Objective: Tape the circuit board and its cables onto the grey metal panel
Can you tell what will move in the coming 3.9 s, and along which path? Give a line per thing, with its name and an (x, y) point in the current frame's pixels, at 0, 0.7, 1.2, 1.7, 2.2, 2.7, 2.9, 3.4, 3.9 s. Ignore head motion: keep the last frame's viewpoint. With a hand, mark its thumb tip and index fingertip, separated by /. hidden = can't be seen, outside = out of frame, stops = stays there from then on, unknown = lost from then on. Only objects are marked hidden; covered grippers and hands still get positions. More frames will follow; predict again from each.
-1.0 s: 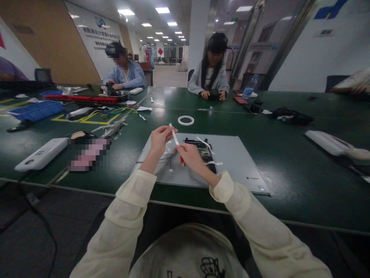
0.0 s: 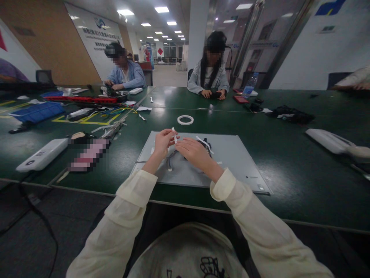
grey metal panel: (201, 161) (201, 161) (201, 161) (201, 161) (201, 161) (201, 161) (201, 161) (203, 161) (225, 152)
circuit board in black frame with cables: (204, 149) (204, 149) (204, 149) (204, 149) (204, 149) (204, 149) (204, 149) (204, 149) (218, 141)
white tape strip: (175, 137) (176, 144) (177, 148) (177, 150) (177, 151) (178, 149) (178, 149) (178, 149) (200, 135)
white tape strip: (204, 142) (204, 142) (204, 142) (204, 142) (204, 142) (204, 142) (204, 142) (204, 142) (226, 136)
left hand: (177, 132)/(174, 133) (178, 137)/(177, 137) (180, 143)/(178, 143) (179, 143)/(178, 144) (177, 145)/(177, 145) (167, 138)/(169, 137) (165, 135)/(167, 135) (162, 131)/(163, 132) (163, 132)/(164, 133)
right hand: (179, 149)/(176, 150) (180, 155)/(179, 157) (180, 160)/(180, 162) (179, 159)/(181, 163) (179, 160)/(181, 163) (170, 173)/(175, 174) (163, 188)/(159, 181) (166, 179)/(160, 169) (185, 154)/(180, 146)

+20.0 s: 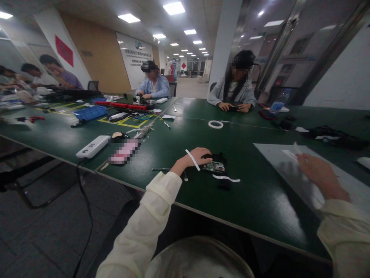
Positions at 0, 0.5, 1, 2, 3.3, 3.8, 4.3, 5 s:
grey metal panel: (324, 185) (320, 188) (316, 192) (294, 204) (274, 216) (273, 223) (274, 224) (270, 219)
circuit board in black frame with cables: (214, 164) (213, 165) (214, 165) (202, 164) (213, 171) (211, 170) (211, 170) (207, 168)
white tape strip: (193, 160) (190, 159) (190, 160) (177, 160) (189, 161) (201, 141) (202, 140) (194, 143)
white tape strip: (297, 148) (274, 148) (253, 148) (222, 157) (296, 181) outside outside outside
left hand: (212, 160)/(212, 156) (214, 159)/(213, 143) (209, 177)/(213, 152) (197, 175)/(205, 149) (207, 181)/(219, 153) (215, 139)/(211, 142) (215, 140)/(212, 143) (207, 142)/(207, 145)

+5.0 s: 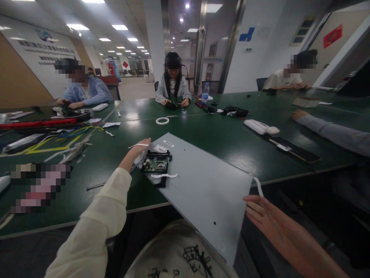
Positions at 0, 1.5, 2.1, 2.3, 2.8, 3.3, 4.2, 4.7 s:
grey metal panel: (197, 183) (181, 171) (166, 156) stops
circuit board in black frame with cables: (156, 164) (148, 168) (146, 166) (146, 166) (146, 165) (147, 167) (147, 170) (146, 167)
white tape strip: (139, 145) (123, 161) (112, 168) (114, 168) (118, 165) (119, 168) (119, 175) (118, 173)
white tape strip: (258, 186) (229, 173) (204, 139) (203, 138) (203, 135) (206, 134) (203, 131) (202, 132)
left hand: (152, 140)/(153, 143) (133, 150)/(133, 153) (123, 157)/(119, 155) (126, 154)/(120, 150) (130, 153)/(127, 149) (131, 154)/(126, 150) stops
right hand: (262, 210)/(248, 205) (224, 163)/(214, 162) (204, 139)/(198, 139) (203, 138)/(197, 139) (203, 137)/(198, 137) (206, 135)/(201, 137) (203, 135)/(199, 137) (202, 136)/(199, 138)

